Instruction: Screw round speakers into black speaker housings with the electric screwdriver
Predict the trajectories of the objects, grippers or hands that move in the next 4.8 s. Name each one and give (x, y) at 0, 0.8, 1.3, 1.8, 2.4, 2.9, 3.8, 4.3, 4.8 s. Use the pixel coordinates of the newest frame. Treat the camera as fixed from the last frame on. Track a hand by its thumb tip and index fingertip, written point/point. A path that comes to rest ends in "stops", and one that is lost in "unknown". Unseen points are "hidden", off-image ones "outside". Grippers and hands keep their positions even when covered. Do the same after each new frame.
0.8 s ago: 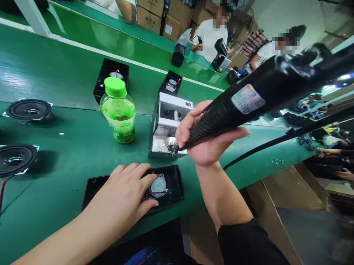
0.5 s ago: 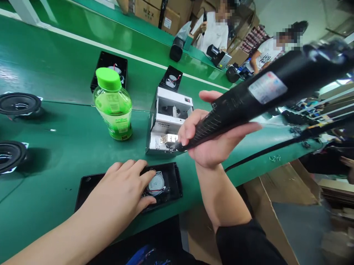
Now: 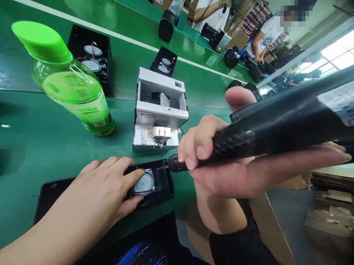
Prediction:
black electric screwdriver: (271, 127) (211, 129) (212, 130) hidden hidden hidden (212, 150) (207, 167) hidden
black housing with two round speakers: (108, 195) (107, 197) (111, 196) (109, 193) (105, 202) (114, 192) (113, 191) (117, 190) (117, 192)
left hand: (131, 190)/(139, 179) (132, 195)/(140, 182) (134, 191)/(140, 180) (144, 176)/(147, 179) (142, 141)/(142, 143) (134, 193)/(140, 177) (136, 192)/(141, 179) (137, 192)/(141, 176) (137, 190)/(138, 180)

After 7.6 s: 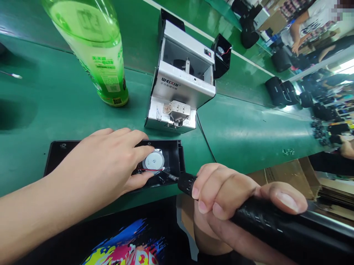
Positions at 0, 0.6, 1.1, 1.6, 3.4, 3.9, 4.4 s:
black electric screwdriver: (271, 223) (266, 211) (261, 208) (284, 212) hidden (253, 186) (251, 188)
left hand: (147, 168)/(146, 155) (147, 168)/(148, 157) (152, 168)/(146, 157) (148, 170)/(160, 152) (147, 167)/(154, 157) stops
right hand: (271, 218)/(280, 208) (347, 237)/(290, 193) (309, 212)/(289, 192) unknown

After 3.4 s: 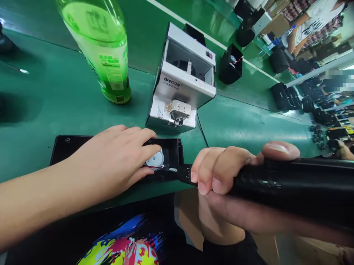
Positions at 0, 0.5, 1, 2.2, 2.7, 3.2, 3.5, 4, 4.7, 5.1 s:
black electric screwdriver: (271, 183) (245, 179) (243, 179) hidden hidden hidden hidden hidden hidden hidden
black housing with two round speakers: (118, 158) (118, 158) (120, 159) (131, 162) (124, 170) (125, 169) (126, 168) (126, 164) (121, 164) (126, 164)
left hand: (147, 164)/(154, 154) (148, 164)/(153, 153) (150, 165)/(153, 154) (144, 164)/(152, 157) (139, 202)/(152, 186) (139, 196)/(153, 184) (142, 197)/(154, 185) (139, 189)/(149, 182) (108, 166)/(119, 157) (118, 169)/(125, 153)
right hand: (264, 186)/(274, 154) (193, 191)/(252, 152) (244, 178)/(238, 152) unknown

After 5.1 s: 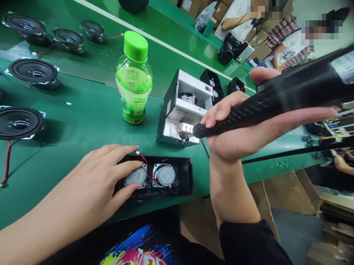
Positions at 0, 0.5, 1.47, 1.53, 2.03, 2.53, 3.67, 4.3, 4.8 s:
black electric screwdriver: (277, 97) (289, 110) (241, 236) hidden (201, 213) (193, 264) (313, 83) (326, 145) (299, 82)
left hand: (138, 181)/(142, 167) (136, 180)/(140, 167) (141, 178)/(144, 168) (141, 179)/(145, 168) (140, 179)/(144, 171) (139, 181)/(143, 172) (132, 177)/(141, 166) (167, 161)/(166, 159) (186, 103)/(190, 95)
right hand: (329, 110)/(245, 72) outside/(260, 75) unknown

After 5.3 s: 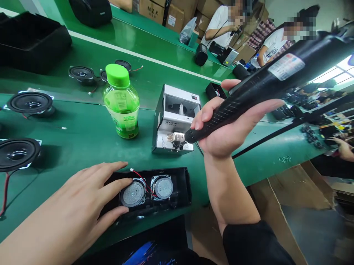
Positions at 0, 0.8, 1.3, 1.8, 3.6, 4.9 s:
black electric screwdriver: (257, 89) (291, 128) (273, 171) (213, 164) hidden hidden
left hand: (121, 199)/(129, 184) (166, 169)/(170, 171) (166, 179)/(164, 189) (125, 198)/(131, 184) (129, 200)/(135, 186) (128, 200)/(135, 184)

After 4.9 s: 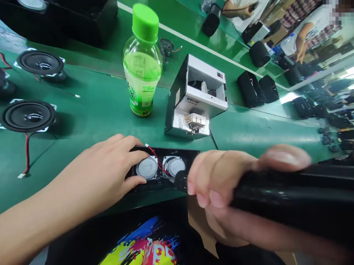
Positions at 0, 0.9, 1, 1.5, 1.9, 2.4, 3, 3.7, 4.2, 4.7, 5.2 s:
black electric screwdriver: hidden hidden hidden hidden outside (312, 112) hidden hidden hidden (323, 73) hidden
black housing with two round speakers: (154, 169) (155, 169) (156, 169) (154, 169) (163, 167) (168, 170) stops
left hand: (140, 175)/(147, 161) (139, 177)/(145, 166) (139, 175)/(146, 165) (139, 174)/(146, 162) (150, 172)/(155, 164) (149, 194)/(136, 134) (153, 191)/(143, 138) (151, 186)/(145, 138) (145, 184)/(140, 138) (146, 183)/(139, 138) (153, 188)/(147, 137)

